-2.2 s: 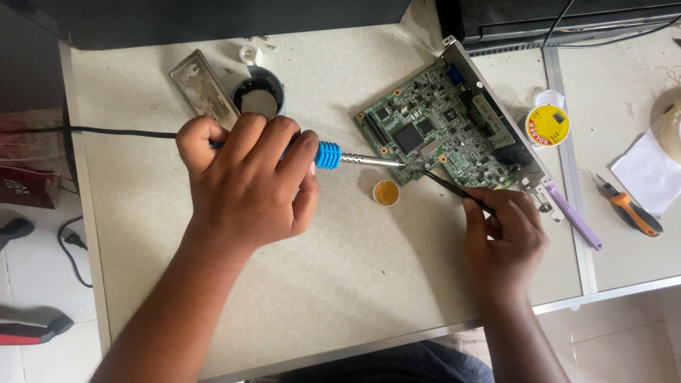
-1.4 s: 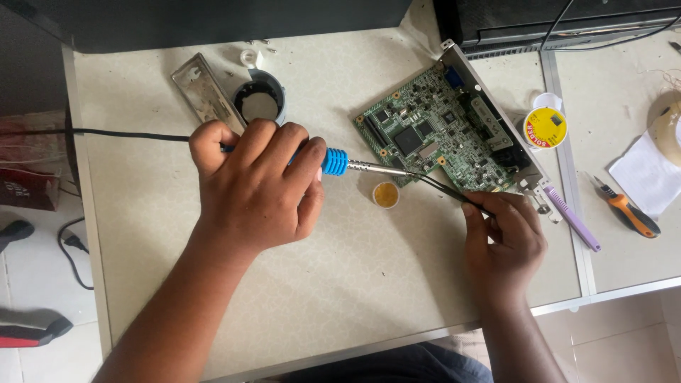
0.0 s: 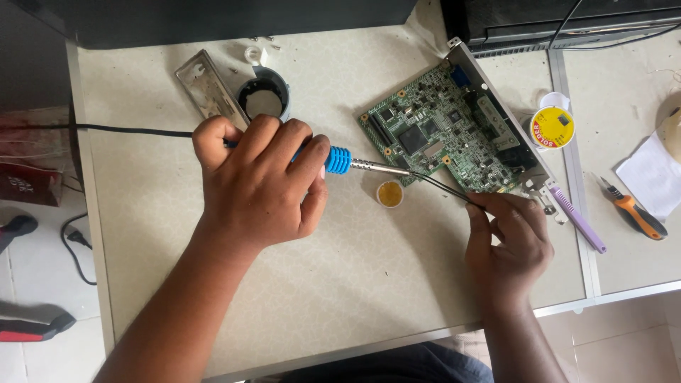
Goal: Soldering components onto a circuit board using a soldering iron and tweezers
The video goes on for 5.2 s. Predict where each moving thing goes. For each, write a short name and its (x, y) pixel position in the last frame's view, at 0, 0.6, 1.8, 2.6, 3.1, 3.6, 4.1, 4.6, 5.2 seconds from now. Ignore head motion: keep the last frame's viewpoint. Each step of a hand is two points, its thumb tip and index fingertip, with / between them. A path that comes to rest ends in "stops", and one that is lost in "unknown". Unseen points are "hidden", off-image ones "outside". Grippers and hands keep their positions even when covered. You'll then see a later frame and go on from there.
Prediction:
black curved tweezers: (456, 194) (457, 194) (462, 194) (459, 197) (466, 198) (457, 197) (461, 201) (473, 209) (458, 209)
right hand: (477, 204)/(477, 197) (475, 205)/(476, 198) (482, 203)/(483, 198) (475, 205)/(477, 199) (486, 205)/(487, 202) (477, 203)/(476, 199) (479, 207)/(478, 205) (493, 219)/(491, 213) (476, 213)/(472, 211)

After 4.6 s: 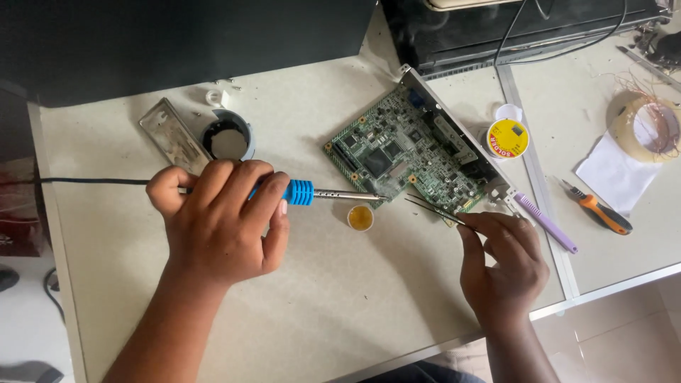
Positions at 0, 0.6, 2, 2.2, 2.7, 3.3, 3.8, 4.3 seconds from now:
black curved tweezers: (447, 215) (431, 217) (434, 216) (443, 217) (439, 207) (436, 205) (445, 198) (443, 210)
right hand: (467, 222)/(464, 217) (449, 219)/(444, 217) (450, 225)/(449, 217) (456, 224)/(460, 217) (455, 211)/(454, 208) (450, 208)/(446, 205) (466, 203)/(461, 203) (457, 210)/(457, 212)

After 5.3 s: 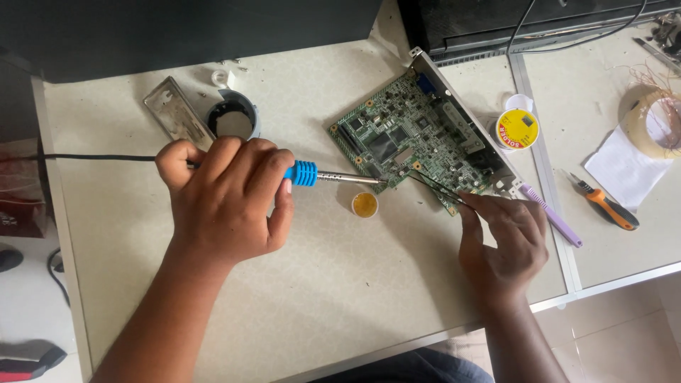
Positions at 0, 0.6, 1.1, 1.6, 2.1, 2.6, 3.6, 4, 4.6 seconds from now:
black curved tweezers: (450, 195) (448, 196) (444, 198) (428, 202) (429, 202) (431, 201) (429, 201) (431, 201) (438, 201)
right hand: (468, 196)/(465, 198) (462, 197)/(462, 199) (458, 201)/(460, 199) (443, 205)/(442, 203) (444, 205)/(443, 203) (444, 204)/(445, 202) (442, 206)/(442, 202) (443, 204)/(444, 202) (447, 202)/(449, 202)

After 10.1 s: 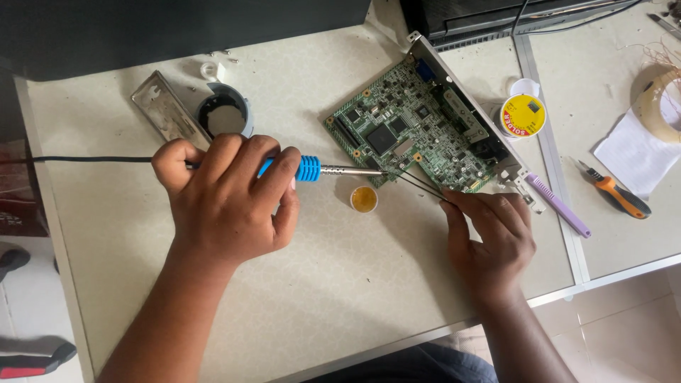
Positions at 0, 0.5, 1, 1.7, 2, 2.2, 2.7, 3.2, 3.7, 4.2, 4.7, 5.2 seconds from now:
blue-handled soldering iron: (304, 168) (306, 171) (311, 170) (311, 172) (301, 170) (302, 172) (305, 174) (303, 171) (290, 170) (306, 167) (294, 184) (275, 193)
black curved tweezers: (436, 194) (441, 193) (440, 193) (450, 191) (462, 196) (457, 196) (429, 198) (461, 200) (485, 240) (322, 225) (284, 175) (242, 187)
left hand: (272, 173)/(288, 159) (268, 177)/(287, 162) (269, 179)/(291, 165) (263, 182)/(288, 168) (256, 171)/(279, 164) (258, 174)/(279, 167) (267, 175)/(283, 166) (277, 174)/(279, 162) (250, 178)/(260, 168) (274, 184)/(274, 174) (273, 195)/(226, 212) (265, 236)/(227, 270)
right hand: (446, 197)/(448, 194) (453, 196)/(452, 194) (451, 195)/(452, 193) (461, 196)/(463, 196) (486, 201)/(489, 201) (474, 195)/(478, 199) (443, 204)/(444, 197) (485, 205)/(489, 207) (486, 263)/(493, 242) (315, 215)/(347, 223) (307, 180)/(316, 171) (304, 168)/(305, 196)

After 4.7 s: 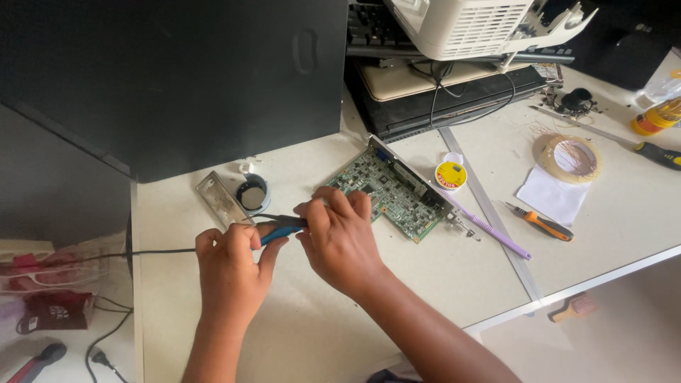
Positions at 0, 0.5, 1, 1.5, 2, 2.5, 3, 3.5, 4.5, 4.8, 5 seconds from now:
black curved tweezers: (287, 220) (262, 222) (265, 236) (444, 258) (412, 245) (404, 242) (401, 240) (409, 243) stops
left hand: (281, 238)/(251, 246) (275, 257)/(251, 277) (280, 243)/(260, 222) (275, 228)/(266, 217) (278, 230)/(268, 223) (286, 234)/(276, 227) (284, 232)/(273, 225) (288, 234)/(278, 227) stops
right hand: (303, 225)/(306, 215) (297, 211)/(298, 227) (302, 222)/(303, 233) (455, 271)/(452, 257) (424, 246)/(421, 243) (413, 243)/(412, 238) (413, 246)/(411, 239) (420, 249)/(417, 245) (412, 252)/(410, 244) stops

